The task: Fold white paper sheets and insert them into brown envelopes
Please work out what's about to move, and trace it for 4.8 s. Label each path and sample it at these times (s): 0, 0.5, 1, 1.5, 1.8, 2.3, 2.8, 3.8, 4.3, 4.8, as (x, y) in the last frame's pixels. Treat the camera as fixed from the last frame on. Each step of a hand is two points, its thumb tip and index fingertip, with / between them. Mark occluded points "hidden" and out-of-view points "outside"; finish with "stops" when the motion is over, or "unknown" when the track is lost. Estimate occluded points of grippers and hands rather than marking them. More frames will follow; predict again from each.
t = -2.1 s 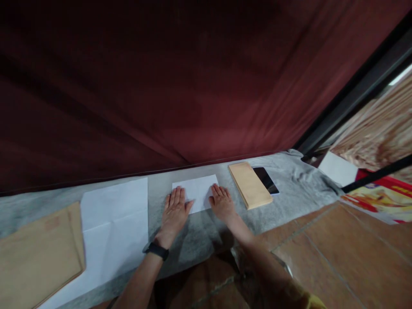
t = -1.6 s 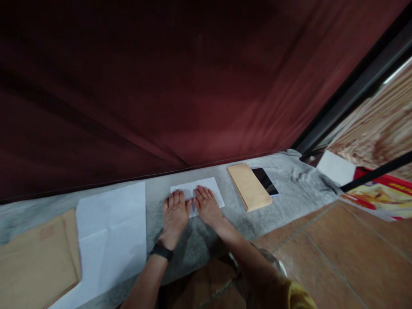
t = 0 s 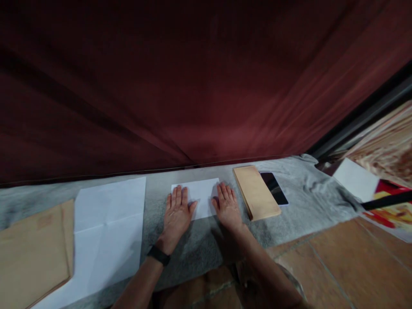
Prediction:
left hand: (195, 203)/(185, 189) (193, 203)/(185, 189) (193, 202)/(183, 189) (192, 205)/(187, 189) (209, 219)/(202, 200) (207, 220)/(201, 202) (198, 217)/(199, 201) (194, 203)/(193, 189) (194, 202)/(187, 188) (188, 203)/(184, 189)
right hand: (213, 200)/(217, 186) (200, 207)/(201, 194) (206, 207)/(206, 193) (212, 206)/(212, 192) (212, 206)/(212, 192) (210, 204)/(211, 191) (198, 208)/(197, 195) (205, 203)/(206, 190) (211, 201)/(214, 188) (215, 200)/(217, 187)

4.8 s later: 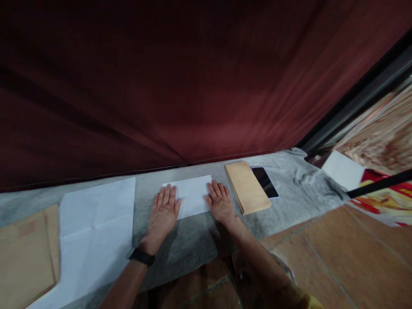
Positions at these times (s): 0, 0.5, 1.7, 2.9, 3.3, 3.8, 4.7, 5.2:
small folded white paper: (189, 197) (189, 197) (189, 197) (189, 197) (189, 197) (191, 197) (199, 185) (195, 197)
left hand: (180, 201)/(175, 188) (185, 205)/(181, 190) (190, 211)/(186, 196) (186, 199)/(182, 186) (181, 201)/(172, 188) (182, 203)/(180, 191) (189, 207)/(187, 191) (189, 209)/(177, 195)
right hand: (207, 197)/(209, 185) (209, 196)/(211, 184) (192, 205)/(190, 193) (197, 193)/(198, 182) (212, 187)/(213, 181) (213, 190)/(215, 188) (212, 193)/(215, 188) (196, 216)/(195, 217)

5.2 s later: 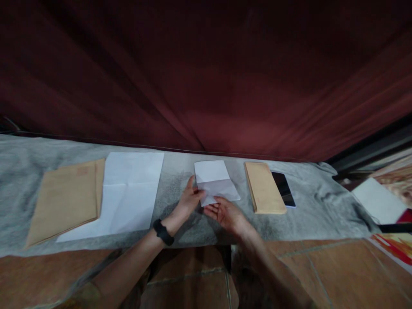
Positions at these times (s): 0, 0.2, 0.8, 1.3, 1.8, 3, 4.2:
small folded white paper: (214, 181) (212, 184) (211, 195) stops
left hand: (206, 191)/(197, 177) (202, 196)/(194, 178) (198, 206)/(196, 185) (205, 198)/(207, 184) (203, 194)/(200, 179) (207, 195)/(207, 180) (198, 225)/(213, 212)
right hand: (213, 198)/(211, 200) (212, 214)/(199, 227) (209, 198)/(208, 185) (209, 198)/(208, 186) (216, 194)/(219, 182) (220, 186)/(222, 175) (226, 193)/(226, 181)

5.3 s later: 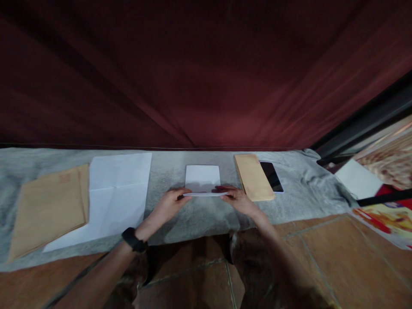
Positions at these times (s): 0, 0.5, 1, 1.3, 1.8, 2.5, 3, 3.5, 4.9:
left hand: (190, 196)/(193, 195) (188, 189)/(187, 196) (189, 185)/(187, 191) (189, 184)/(186, 190) (189, 181)/(185, 191) (187, 182)/(184, 190) (187, 182)/(183, 188) (188, 184)/(185, 190) (210, 203)/(207, 186)
right hand: (220, 198)/(215, 197) (220, 186)/(221, 194) (220, 182)/(219, 187) (219, 181)/(220, 185) (218, 180)/(221, 185) (218, 179)/(219, 185) (218, 181)/(222, 186) stops

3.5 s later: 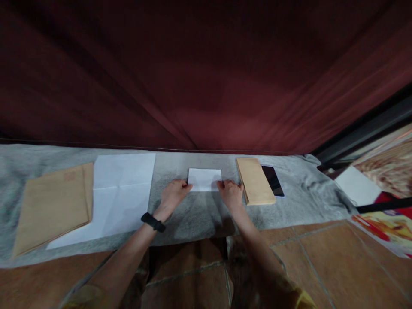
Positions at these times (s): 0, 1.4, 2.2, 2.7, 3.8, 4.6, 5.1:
left hand: (190, 186)/(187, 191) (212, 206)/(209, 188) (201, 198)/(200, 183) (202, 196)/(197, 182) (204, 186)/(205, 174) (200, 184)/(197, 171) (199, 183)/(194, 171)
right hand: (220, 183)/(224, 188) (221, 183)/(224, 186) (206, 188)/(207, 177) (214, 187)/(219, 175) (206, 182)/(208, 172) (207, 182)/(210, 172) (214, 184)/(218, 172)

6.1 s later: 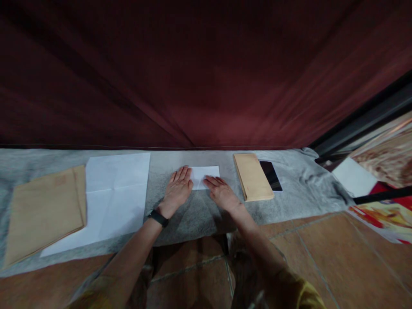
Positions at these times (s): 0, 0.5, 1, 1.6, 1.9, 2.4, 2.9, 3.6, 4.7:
left hand: (189, 181)/(191, 170) (188, 180)/(189, 171) (194, 184)/(196, 173) (194, 185)/(192, 173) (187, 184)/(186, 172) (187, 178)/(185, 170) (191, 176)/(189, 168) (201, 179)/(200, 173) (198, 198)/(206, 187)
right hand: (212, 192)/(202, 182) (210, 188)/(204, 181) (206, 188)/(199, 179) (211, 185)/(214, 173) (213, 184)/(218, 172) (198, 192)/(202, 178) (204, 187)/(198, 175) (213, 172)/(210, 173) (210, 188)/(210, 189)

